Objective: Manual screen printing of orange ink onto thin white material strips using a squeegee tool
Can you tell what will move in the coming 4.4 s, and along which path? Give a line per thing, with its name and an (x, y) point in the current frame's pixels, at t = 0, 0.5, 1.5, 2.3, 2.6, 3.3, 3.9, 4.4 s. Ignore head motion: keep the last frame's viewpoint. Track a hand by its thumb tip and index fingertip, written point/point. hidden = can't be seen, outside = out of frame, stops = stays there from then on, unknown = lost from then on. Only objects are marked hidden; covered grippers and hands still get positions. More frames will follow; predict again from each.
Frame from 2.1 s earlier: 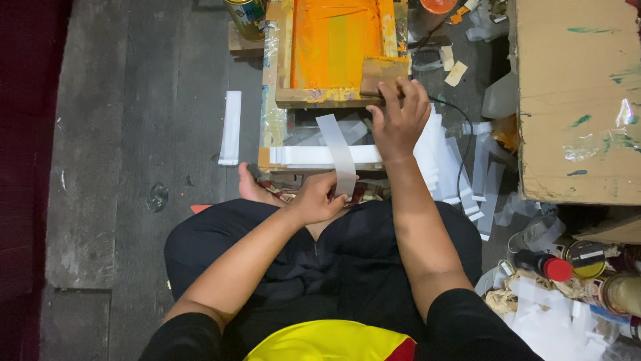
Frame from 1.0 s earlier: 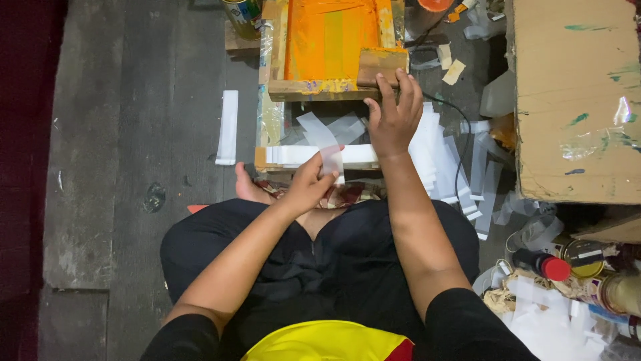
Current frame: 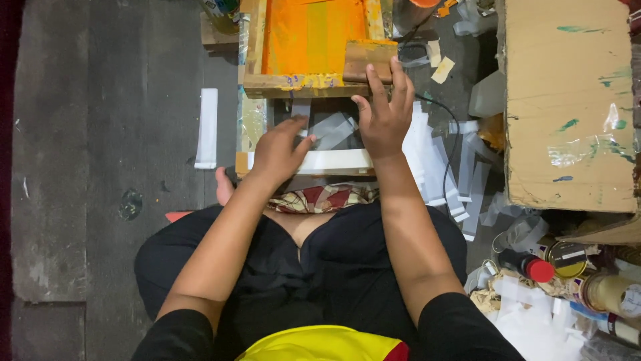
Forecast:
wooden printing screen with orange ink: (314, 32) (315, 33) (313, 40) (310, 43) (314, 42) (309, 47) stops
wooden squeegee: (368, 61) (368, 63) (365, 73) (357, 92) (359, 94) (353, 96) (354, 94) (355, 77)
left hand: (311, 139)/(305, 119) (327, 152)/(316, 129) (279, 117)/(266, 109) (267, 116)/(250, 89) (270, 117)/(253, 88) stops
right hand: (356, 92)/(367, 67) (357, 94)/(366, 69) (353, 104)/(366, 72) (348, 123)/(356, 77) (347, 122)/(354, 77) (343, 122)/(351, 83) (341, 111)/(355, 80) (358, 90)/(358, 74)

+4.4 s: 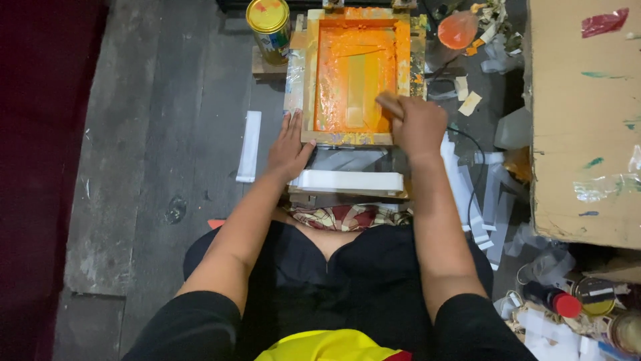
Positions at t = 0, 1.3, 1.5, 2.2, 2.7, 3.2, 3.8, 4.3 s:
wooden squeegee: (394, 106) (359, 129) (358, 128) (359, 108) (355, 121) (354, 125) (354, 125) (354, 115)
right hand: (396, 117)/(397, 103) (367, 134)/(354, 124) (360, 135)/(351, 128) (358, 115)/(349, 95) (355, 131)/(348, 112) (352, 135)/(343, 119) (355, 132)/(342, 118) (357, 120)/(349, 119)

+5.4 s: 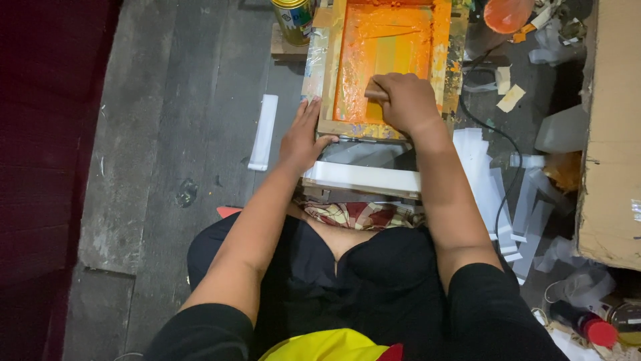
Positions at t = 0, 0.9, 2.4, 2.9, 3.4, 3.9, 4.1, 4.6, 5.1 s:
wooden squeegee: (384, 90) (387, 86) (385, 77) (380, 94) (380, 75) (378, 103) (376, 108) (383, 86) (369, 108)
right hand: (385, 100)/(374, 81) (384, 94)/(377, 77) (382, 90)/(372, 74) (384, 105)/(374, 87) (386, 83)/(372, 71) (376, 115)/(372, 96) (386, 114)/(392, 121) (386, 100)/(378, 71) (377, 116)/(377, 121)

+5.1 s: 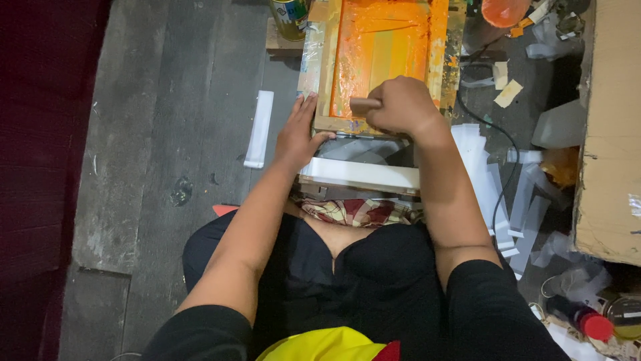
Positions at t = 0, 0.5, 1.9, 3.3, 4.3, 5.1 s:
wooden squeegee: (371, 104) (385, 80) (383, 113) (388, 69) (383, 92) (380, 94)
right hand: (378, 113)/(378, 117) (391, 91)/(381, 67) (382, 126)/(379, 111) (388, 73)/(384, 65) (385, 100)/(386, 102) (376, 103)/(371, 83)

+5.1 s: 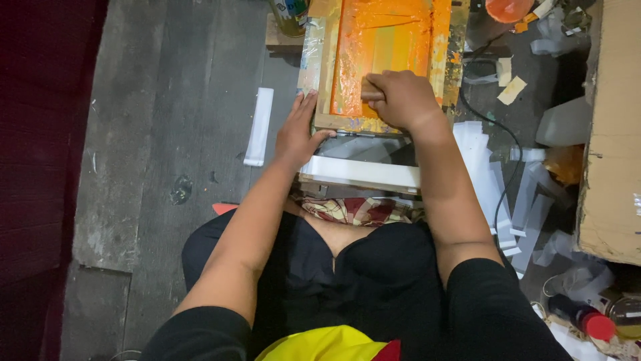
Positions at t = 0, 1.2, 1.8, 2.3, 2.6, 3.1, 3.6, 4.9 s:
wooden squeegee: (381, 90) (385, 79) (379, 104) (384, 79) (383, 84) (374, 99) (382, 83) (388, 76)
right hand: (376, 100)/(371, 79) (396, 89)/(378, 64) (400, 114)/(376, 104) (388, 93)/(377, 59) (382, 100)/(375, 70) (385, 112)/(371, 98) (388, 96)/(378, 66) (398, 86)/(384, 76)

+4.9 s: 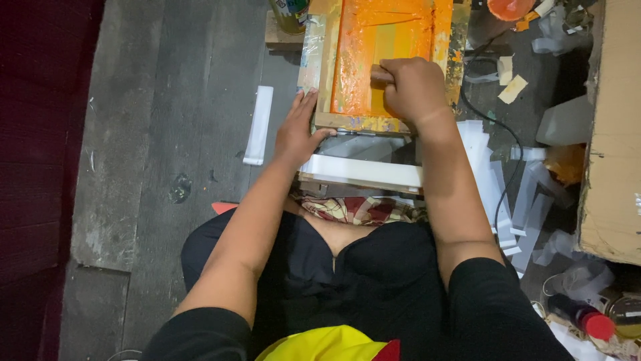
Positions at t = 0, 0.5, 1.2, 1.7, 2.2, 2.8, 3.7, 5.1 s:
wooden squeegee: (390, 75) (383, 94) (391, 78) (386, 105) (388, 77) (382, 98) (379, 105) (375, 96)
right hand: (400, 85)/(386, 75) (387, 108)/(377, 83) (392, 91)/(383, 61) (388, 115)/(375, 109) (387, 83)/(379, 58) (384, 107)/(377, 107) (384, 113)/(376, 108) (385, 106)/(372, 95)

